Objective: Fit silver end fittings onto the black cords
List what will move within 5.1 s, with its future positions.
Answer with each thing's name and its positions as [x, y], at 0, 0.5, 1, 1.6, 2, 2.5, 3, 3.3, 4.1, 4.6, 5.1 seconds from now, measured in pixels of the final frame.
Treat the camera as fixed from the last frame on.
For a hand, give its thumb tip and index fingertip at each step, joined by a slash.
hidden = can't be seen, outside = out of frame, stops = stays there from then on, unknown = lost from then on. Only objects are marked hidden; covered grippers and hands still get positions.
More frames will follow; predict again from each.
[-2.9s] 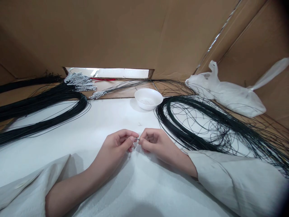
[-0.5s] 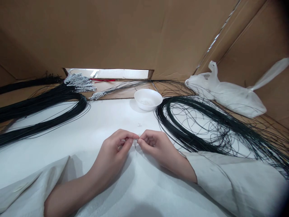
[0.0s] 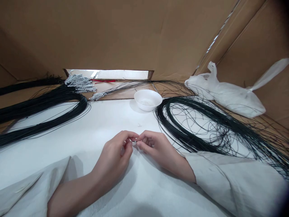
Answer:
thin black cord piece: [135, 141] [135, 142] [136, 141] [147, 125] [147, 124] [145, 124] [142, 135] [137, 142] stops
left hand: [131, 143]/[138, 139] [132, 140]/[136, 136] [132, 139]/[136, 136] [129, 131]/[132, 128] [137, 126]/[139, 126] [136, 125]/[139, 129] [132, 141]/[132, 142] [136, 144]/[135, 145] [135, 143]/[139, 145] [135, 143]/[140, 143] [138, 144]/[140, 144]
right hand: [137, 143]/[137, 147] [136, 143]/[138, 145] [137, 145]/[134, 142] [147, 127]/[149, 128] [147, 126]/[150, 127] [145, 127]/[148, 128] [144, 140]/[142, 138] [141, 148]/[140, 146] stops

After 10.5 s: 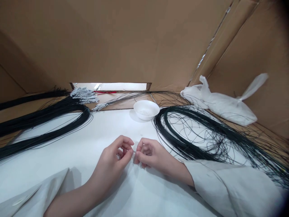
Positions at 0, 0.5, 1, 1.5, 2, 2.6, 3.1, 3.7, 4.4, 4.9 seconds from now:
thin black cord piece: [135, 152] [146, 134] [144, 133] [135, 152] stops
left hand: [132, 149]/[133, 146] [134, 135]/[137, 133] [137, 132]/[139, 135] [133, 150]/[134, 151] [135, 149]/[137, 150] [135, 150]/[137, 152] [135, 149]/[138, 153] [135, 150]/[137, 152] [136, 150]/[137, 154] [135, 149]/[136, 155]
right hand: [137, 155]/[138, 155] [146, 136]/[149, 138] [145, 137]/[147, 138] [138, 156]/[139, 159] stops

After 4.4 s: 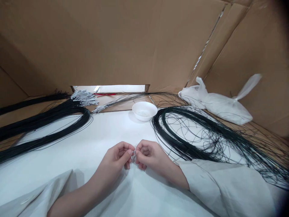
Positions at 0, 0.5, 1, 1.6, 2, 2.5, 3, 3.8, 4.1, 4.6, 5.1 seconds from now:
thin black cord piece: [135, 151] [134, 152] [135, 149] [134, 149] [134, 149] [135, 149] [133, 150] [134, 151] [134, 150] [143, 134] [136, 147]
left hand: [134, 149]/[135, 154] [133, 149]/[134, 155] [135, 147]/[135, 153] [134, 148]/[135, 149] [134, 150]/[135, 149] [134, 149]/[134, 150] [132, 151]/[134, 152] [132, 150]/[134, 151] [131, 148]/[131, 150] [137, 134]/[141, 134] [134, 143]/[136, 145]
right hand: [136, 156]/[137, 156] [137, 156]/[136, 157] [136, 152]/[137, 155] [133, 150]/[135, 153] [134, 150]/[135, 153] [133, 150]/[135, 154] [133, 152]/[134, 154] [131, 153]/[135, 152] [133, 154]/[136, 152] [143, 136]/[145, 138] [139, 149]/[139, 150]

